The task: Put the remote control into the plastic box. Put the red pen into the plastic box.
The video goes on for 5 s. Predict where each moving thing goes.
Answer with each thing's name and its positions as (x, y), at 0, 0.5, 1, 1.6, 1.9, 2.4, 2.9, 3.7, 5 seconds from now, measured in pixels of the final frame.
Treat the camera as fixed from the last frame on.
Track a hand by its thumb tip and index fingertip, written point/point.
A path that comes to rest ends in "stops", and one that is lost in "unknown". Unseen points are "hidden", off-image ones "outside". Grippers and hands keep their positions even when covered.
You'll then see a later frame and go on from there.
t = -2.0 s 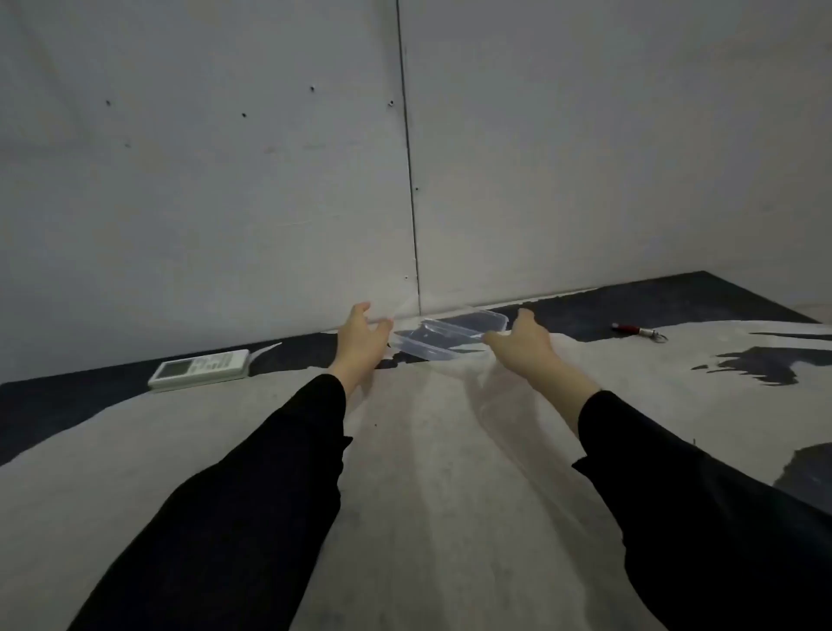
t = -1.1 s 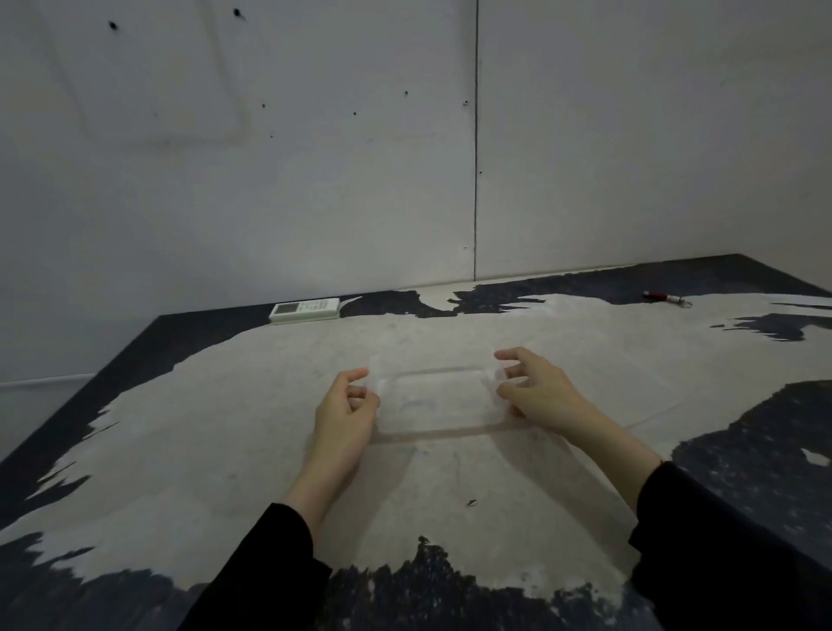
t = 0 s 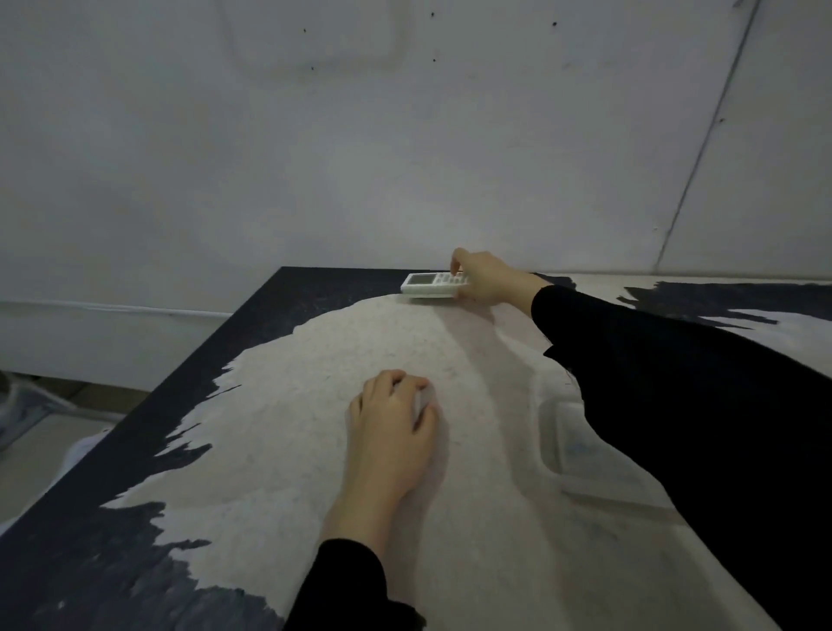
white remote control: (437, 284) (638, 382) (604, 412) (613, 415) stops
small red pen: outside outside outside outside outside outside (684, 415) (633, 468) (649, 497)
transparent plastic lid: outside outside outside outside outside outside hidden hidden (752, 304)
left hand: (429, 397)/(427, 377) (530, 388)/(517, 356) (535, 402)/(528, 366) outside outside outside (617, 456)/(594, 402) (588, 481)/(560, 404) (596, 488)/(555, 396)
right hand: (457, 292)/(459, 271) (668, 412)/(649, 354) (628, 431)/(611, 379) outside outside outside (708, 427)/(678, 412) (649, 460)/(613, 457) outside

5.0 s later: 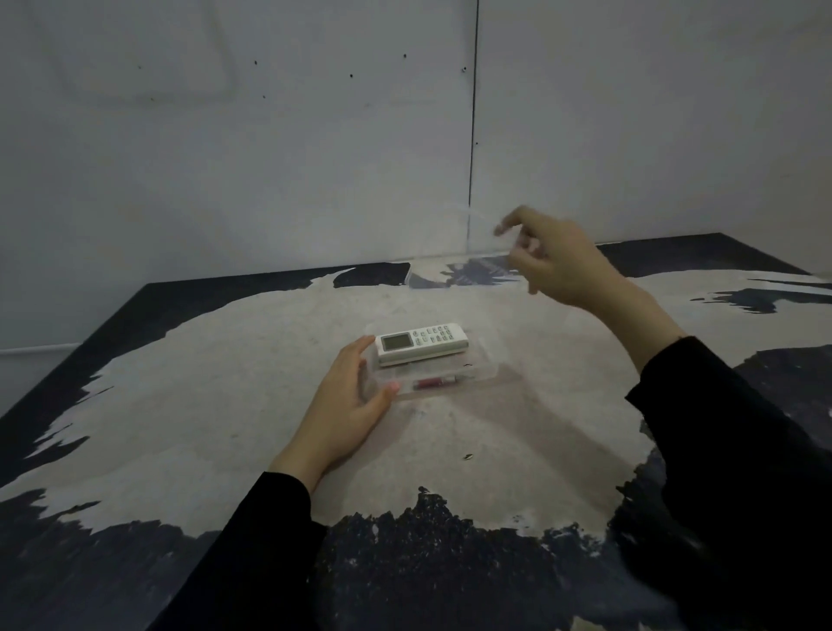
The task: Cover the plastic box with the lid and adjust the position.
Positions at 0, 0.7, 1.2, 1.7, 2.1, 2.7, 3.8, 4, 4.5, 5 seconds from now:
transparent plastic box: (430, 364) (430, 364) (430, 364) (430, 364) (430, 364) (430, 364) (430, 364) (430, 364) (425, 358) (255, 317)
white remote control: (421, 343) (421, 343) (421, 343) (421, 343) (421, 343) (421, 343) (421, 343) (421, 343) (420, 343) (251, 303)
small red pen: (435, 381) (435, 381) (435, 381) (435, 381) (435, 381) (435, 381) (435, 381) (435, 381) (431, 381) (251, 334)
transparent plastic lid: (465, 250) (425, 346) (429, 344) (428, 332) (433, 336) (430, 334) (435, 338) (433, 340) (425, 336) (254, 300)
left hand: (403, 381)/(376, 332) (398, 379)/(383, 337) (408, 383)/(386, 334) (413, 324)/(394, 301) (427, 347)/(401, 311) (376, 328)/(384, 312) (428, 337)/(410, 307) (418, 335)/(401, 312) (409, 362)/(390, 343) (223, 322)/(217, 320)
right hand: (510, 250)/(496, 239) (433, 311)/(417, 318) (429, 305)/(418, 307) (430, 312)/(416, 316) (458, 322)/(447, 306) (479, 310)/(463, 306) (437, 334)/(437, 304) (448, 336)/(447, 310) (455, 360)/(469, 329) (289, 313)/(295, 307)

